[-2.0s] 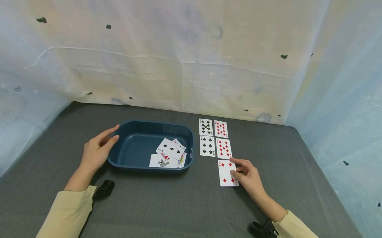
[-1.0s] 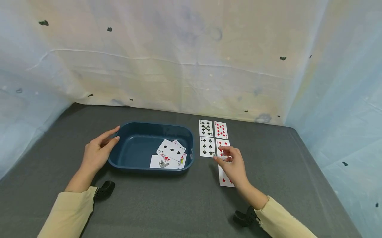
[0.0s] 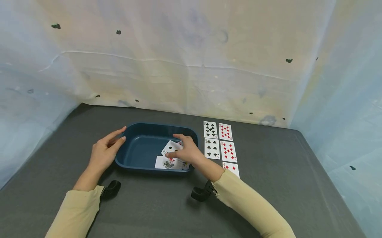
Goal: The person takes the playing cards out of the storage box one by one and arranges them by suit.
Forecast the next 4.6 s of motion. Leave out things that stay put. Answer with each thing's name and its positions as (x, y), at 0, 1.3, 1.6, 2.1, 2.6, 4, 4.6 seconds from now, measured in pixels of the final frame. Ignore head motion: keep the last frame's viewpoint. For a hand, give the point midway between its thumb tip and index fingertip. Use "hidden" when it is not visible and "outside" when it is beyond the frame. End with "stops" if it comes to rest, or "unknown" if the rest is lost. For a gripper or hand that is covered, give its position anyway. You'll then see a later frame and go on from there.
ace of spades card: (168, 163) hidden (163, 152) (176, 139) (207, 134) (241, 134) (239, 134)
three of spades card: (173, 149) (154, 147) (143, 152) (142, 156) stops
jack of hearts card: hidden (166, 148) (153, 147) (142, 158) stops
right hand: (167, 144) (162, 151) (160, 145) (179, 136) (207, 135) (243, 134) (241, 133)

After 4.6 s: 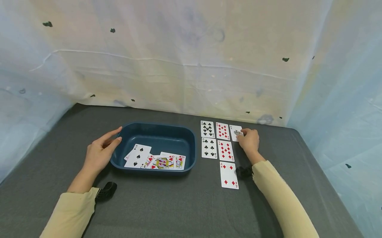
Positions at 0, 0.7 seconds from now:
right hand: (238, 133) (206, 122)

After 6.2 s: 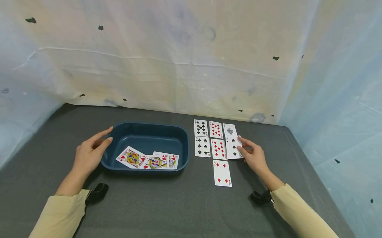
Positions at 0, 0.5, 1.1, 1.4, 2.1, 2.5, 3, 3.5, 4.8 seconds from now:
right hand: (236, 143) (238, 148) (238, 150) (229, 142) (188, 129) (163, 133) (148, 156) stops

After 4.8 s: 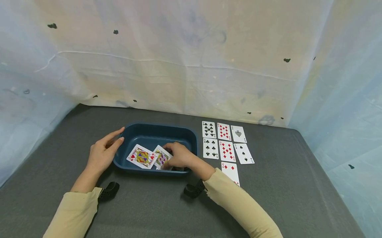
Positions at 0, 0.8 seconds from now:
queen of hearts card: (164, 157) (169, 140)
right hand: (159, 158) (165, 134)

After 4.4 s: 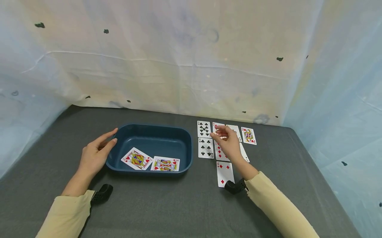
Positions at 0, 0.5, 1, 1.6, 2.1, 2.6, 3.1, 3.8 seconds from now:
jack of hearts card: (137, 159) (137, 159) (137, 159) (137, 159) (136, 158) (139, 159) (139, 158) (153, 149)
right hand: (211, 131) (187, 141) (163, 147) (136, 148) (133, 156) (137, 157) (139, 157) (148, 146)

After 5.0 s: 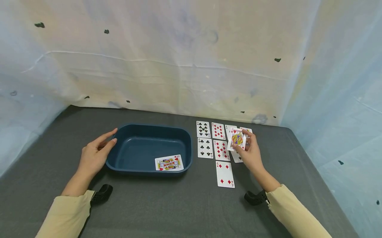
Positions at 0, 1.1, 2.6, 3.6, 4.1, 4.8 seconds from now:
jack of hearts card: (237, 140) (257, 151) (252, 155) stops
right hand: (236, 139) (257, 151) (237, 141) (164, 140) (155, 159) (158, 163)

